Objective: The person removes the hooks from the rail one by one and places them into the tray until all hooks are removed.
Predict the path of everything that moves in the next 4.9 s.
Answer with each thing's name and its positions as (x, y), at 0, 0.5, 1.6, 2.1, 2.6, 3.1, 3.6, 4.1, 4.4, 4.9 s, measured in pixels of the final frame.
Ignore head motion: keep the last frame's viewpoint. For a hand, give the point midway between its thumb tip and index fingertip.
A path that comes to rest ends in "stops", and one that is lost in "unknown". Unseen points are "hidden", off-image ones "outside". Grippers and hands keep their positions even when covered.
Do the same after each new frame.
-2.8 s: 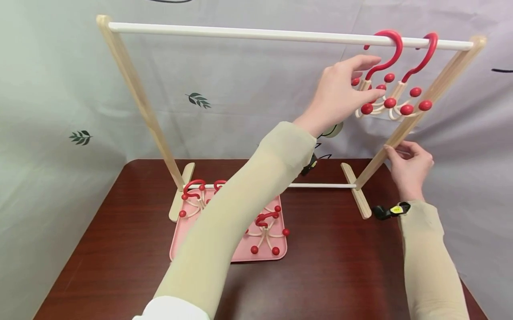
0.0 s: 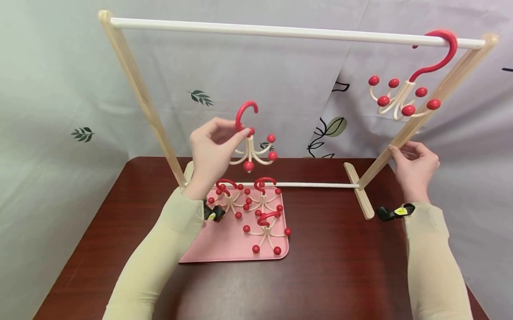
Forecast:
red and cream multi-prong hook: (251, 142) (231, 185) (225, 234) (229, 233) (230, 232) (230, 234) (230, 234) hidden hidden hidden
left hand: (241, 127) (220, 174) (213, 231) (217, 229) (218, 224) (218, 203) (256, 187) (308, 177) (325, 166) (338, 147)

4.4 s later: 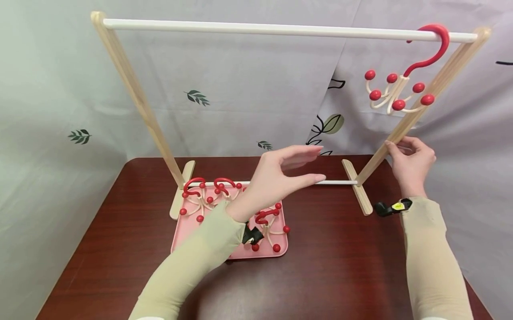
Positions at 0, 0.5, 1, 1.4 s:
left hand: (321, 163) (333, 144) (357, 115) (385, 89)

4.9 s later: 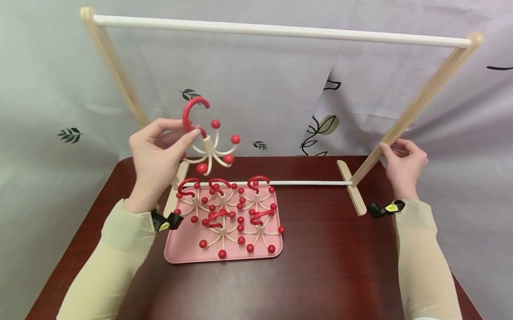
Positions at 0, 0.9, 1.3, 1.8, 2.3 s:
red and cream multi-prong hook: (208, 140) (162, 212) (171, 228) (186, 233) (188, 233)
left hand: (187, 127) (141, 206) (151, 223) (165, 227) (168, 226)

